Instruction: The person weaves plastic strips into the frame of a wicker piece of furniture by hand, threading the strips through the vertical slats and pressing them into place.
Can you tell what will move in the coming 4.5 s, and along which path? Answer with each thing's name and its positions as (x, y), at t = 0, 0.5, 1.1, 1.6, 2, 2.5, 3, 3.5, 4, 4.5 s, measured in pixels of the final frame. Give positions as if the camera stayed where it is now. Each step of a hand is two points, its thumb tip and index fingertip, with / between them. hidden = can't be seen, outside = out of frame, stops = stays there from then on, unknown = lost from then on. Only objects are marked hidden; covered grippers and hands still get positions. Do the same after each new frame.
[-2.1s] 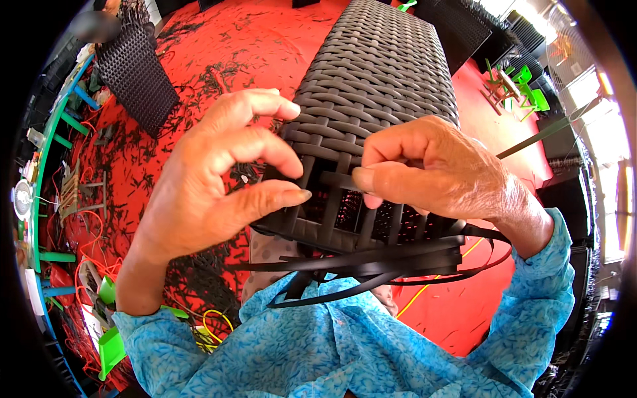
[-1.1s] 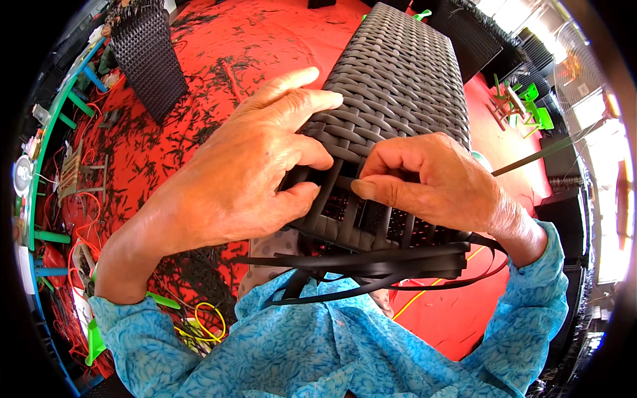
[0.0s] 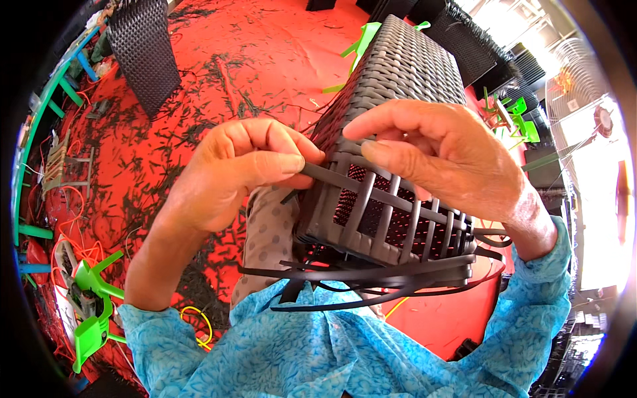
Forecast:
dark woven wicker furniture frame: (393, 114) (363, 98) (334, 105) (334, 117) (338, 120) (342, 120) (344, 122) (344, 125) (337, 124) (325, 127)
dark plastic weaving strip: (343, 182) (322, 166) (343, 134) (360, 164) (360, 169) (348, 172) (349, 178) (363, 175) (354, 172) (348, 161)
left hand: (294, 156)/(285, 168) (271, 141)/(272, 155) (295, 160)/(301, 156) (328, 194)/(325, 175) (322, 199)/(322, 178) (319, 206)/(323, 176) (334, 198)/(335, 166) (336, 193)/(340, 174) (320, 176)/(324, 167) (322, 194)/(315, 179)
right hand: (367, 150)/(354, 133) (345, 136)/(333, 138) (349, 135)/(358, 166) (376, 157)/(404, 171) (379, 159)/(409, 171) (357, 176)/(390, 172) (359, 180)/(372, 164) (365, 172)/(378, 163) (374, 172)/(355, 140) (379, 175)/(359, 142)

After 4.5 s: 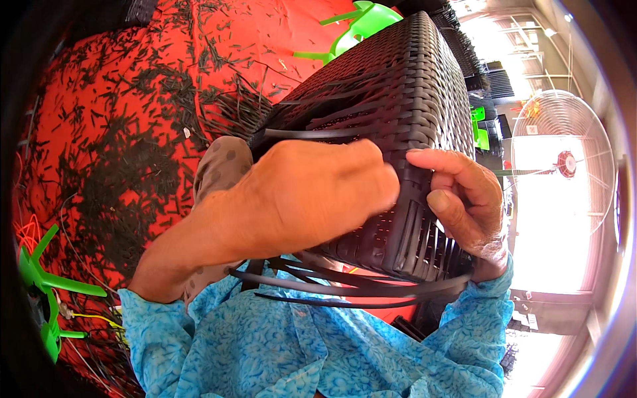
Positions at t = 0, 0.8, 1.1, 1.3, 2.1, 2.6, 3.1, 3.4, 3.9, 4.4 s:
dark woven wicker furniture frame: (383, 127) (368, 145) (362, 148) (354, 148) (372, 151) (373, 155) (373, 154) (370, 153) (368, 151) (369, 147)
dark plastic weaving strip: (410, 179) (385, 189) (364, 184) (365, 179) (381, 190) (377, 189) (376, 184) (373, 176) (370, 167) (345, 139)
left hand: (364, 203)/(370, 190) (336, 177)/(338, 160) (324, 163)/(327, 145) (326, 197)/(327, 202) (351, 229)/(367, 200) (362, 222)/(365, 197) (363, 214)/(369, 190) (365, 209)/(371, 188) (369, 214)/(377, 189) (350, 193)/(355, 183)
right hand: (424, 195)/(414, 155) (420, 211)/(423, 161) (376, 216)/(361, 171) (382, 184)/(376, 166) (401, 191)/(392, 184) (397, 192)/(390, 180) (387, 195)/(384, 180) (385, 194)/(388, 182) (388, 191)/(398, 181) (390, 185)/(374, 156)

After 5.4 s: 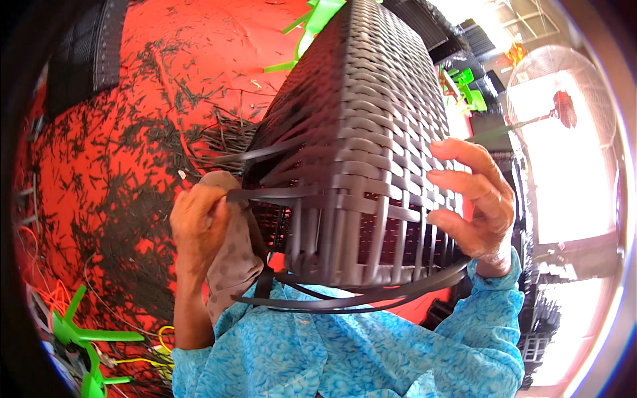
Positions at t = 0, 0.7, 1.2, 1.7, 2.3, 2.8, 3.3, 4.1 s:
dark woven wicker furniture frame: (358, 144) (390, 151) (379, 153) (382, 149) (371, 142) (371, 139) (402, 148) (402, 153)
dark plastic weaving strip: (274, 193) (379, 205) (379, 205) (379, 205) (379, 205) (379, 205) (379, 205) hidden
dark plastic weaving strip: hidden (442, 253) (442, 253) (442, 253) (442, 253) (442, 253) (442, 253) (459, 220)
left hand: (222, 199)/(221, 194) (365, 253)/(337, 172) (337, 229)/(357, 163) (321, 237)/(330, 163) (315, 161)/(331, 111) (288, 151)/(298, 113) (433, 222)/(438, 204) (452, 218)/(460, 206)
right hand: (426, 212)/(431, 171) (446, 232)/(456, 209) (441, 230)/(443, 205) (443, 232)/(443, 204) (443, 226)/(447, 199) (459, 204)/(453, 189) (439, 231)/(433, 222) (432, 269)/(453, 250)

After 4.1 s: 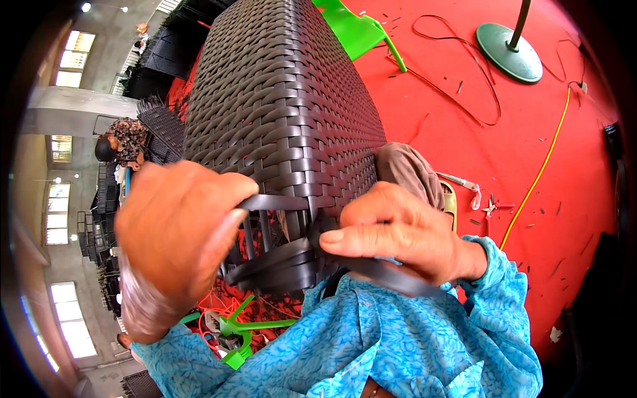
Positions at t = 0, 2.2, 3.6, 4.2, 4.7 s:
dark plastic weaving strip: (274, 202) (269, 107) (362, 161) (361, 164) (334, 132)
left hand: (239, 214)/(234, 197) (242, 185)/(266, 197) (235, 220)/(263, 224) (231, 218)/(260, 222) (251, 245)/(239, 197)

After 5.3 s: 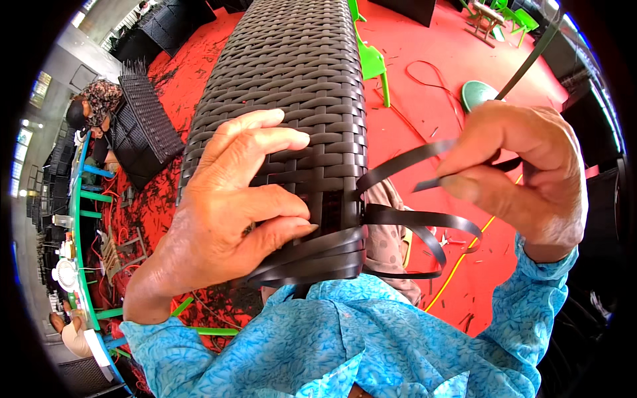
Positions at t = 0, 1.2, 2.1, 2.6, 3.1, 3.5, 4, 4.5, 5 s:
dark woven wicker furniture frame: (287, 119) (287, 130) (258, 134) (283, 133) (281, 137) (284, 134) (241, 137) (244, 133) (259, 128)
dark plastic weaving strip: (413, 156) (393, 191) (256, 193) (311, 216) (320, 211) (324, 218) (231, 209) (245, 209) (260, 217)
left hand: (303, 232)/(294, 204) (312, 223)/(313, 206) (223, 196)/(226, 197) (269, 221)/(279, 202) (278, 222)/(284, 202) (280, 229)/(283, 216) (190, 186)/(197, 191) (223, 235)/(219, 214) (229, 222)/(231, 207)
right hand: (456, 208)/(457, 175) (375, 217)/(378, 186) (283, 208)/(292, 186) (349, 218)/(345, 215) (335, 220)/(330, 203) (347, 225)/(351, 207) (301, 201)/(254, 175) (256, 211)/(283, 218) (267, 221)/(297, 216)

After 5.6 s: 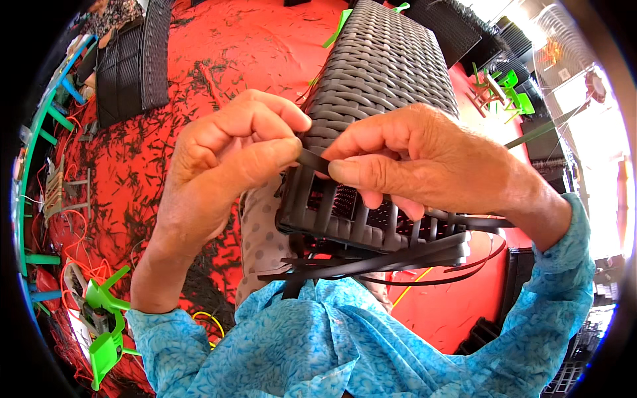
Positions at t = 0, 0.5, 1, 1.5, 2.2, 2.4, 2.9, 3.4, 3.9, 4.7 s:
dark woven wicker furniture frame: (378, 109) (357, 109) (353, 114) (319, 118) (274, 124) (256, 119) (278, 119) (280, 126) (282, 131) (288, 138)
dark plastic weaving strip: (314, 161) (345, 180) (326, 176) (301, 164) (271, 164) (247, 162) (292, 191) (302, 193) (278, 174) (294, 180)
left hand: (283, 146)/(282, 158) (291, 192)/(302, 163) (286, 179)/(294, 164) (276, 145)/(266, 165) (226, 147)/(230, 170) (214, 147)/(218, 164) (251, 189)/(248, 202) (261, 188)/(256, 203) (296, 211)/(297, 200) (313, 217)/(319, 187)
right hand: (336, 166)/(332, 177) (362, 175)/(375, 203) (345, 176)/(364, 191) (359, 134)/(348, 119) (298, 125)/(303, 134) (277, 148)/(284, 149) (321, 71)/(323, 72) (290, 125)/(296, 113) (306, 172)/(287, 151) (321, 172)/(304, 164)

